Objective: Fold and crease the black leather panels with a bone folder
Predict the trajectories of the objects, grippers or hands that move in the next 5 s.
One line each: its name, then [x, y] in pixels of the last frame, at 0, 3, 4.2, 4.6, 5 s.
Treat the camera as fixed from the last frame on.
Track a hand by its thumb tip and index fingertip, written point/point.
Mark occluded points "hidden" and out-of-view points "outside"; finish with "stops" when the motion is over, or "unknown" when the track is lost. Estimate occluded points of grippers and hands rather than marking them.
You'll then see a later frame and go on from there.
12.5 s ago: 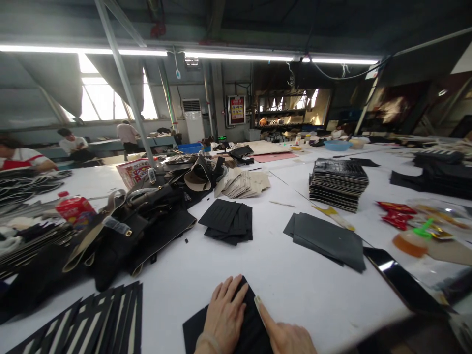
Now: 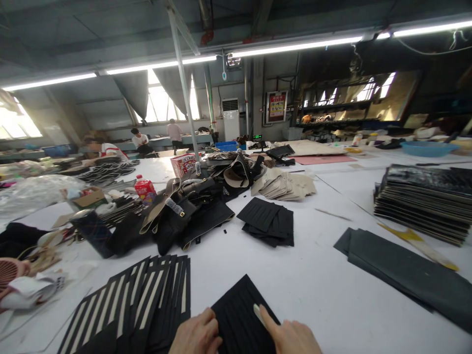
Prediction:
white bone folder: [259, 315] [357, 319] [423, 247] [394, 293] [371, 293]
black leather panel: [243, 318] [271, 217] stops
black panel with white stripes: [96, 320] hidden [299, 307] [306, 287] [306, 287]
plain black leather sheet: [409, 273] [409, 273] [424, 262] [397, 329] [329, 329]
right hand: [286, 340]/[262, 306] [349, 311]/[342, 316] [441, 262]/[431, 257] [396, 299]/[423, 317] unknown

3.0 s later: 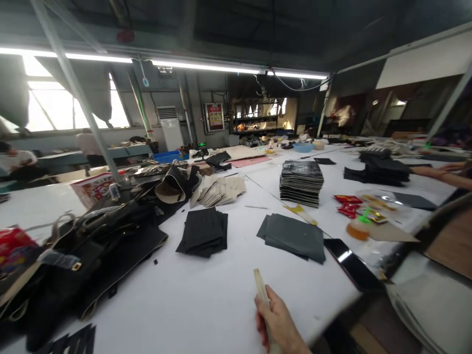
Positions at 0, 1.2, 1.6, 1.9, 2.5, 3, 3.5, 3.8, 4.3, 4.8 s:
white bone folder: [263, 298] [297, 218] [266, 269] [260, 274] [254, 280] [249, 284] [249, 285] [250, 286] [251, 288] [251, 291]
black panel with white stripes: hidden [222, 314] [208, 299] [208, 299] [208, 299] hidden hidden hidden hidden hidden
plain black leather sheet: [294, 235] [299, 228] [269, 299] [226, 333] [221, 326] [218, 322] [220, 325] [219, 325] [219, 328] [219, 323]
right hand: [255, 295]/[255, 301] [304, 226]/[301, 223] [267, 275]/[279, 281] unknown

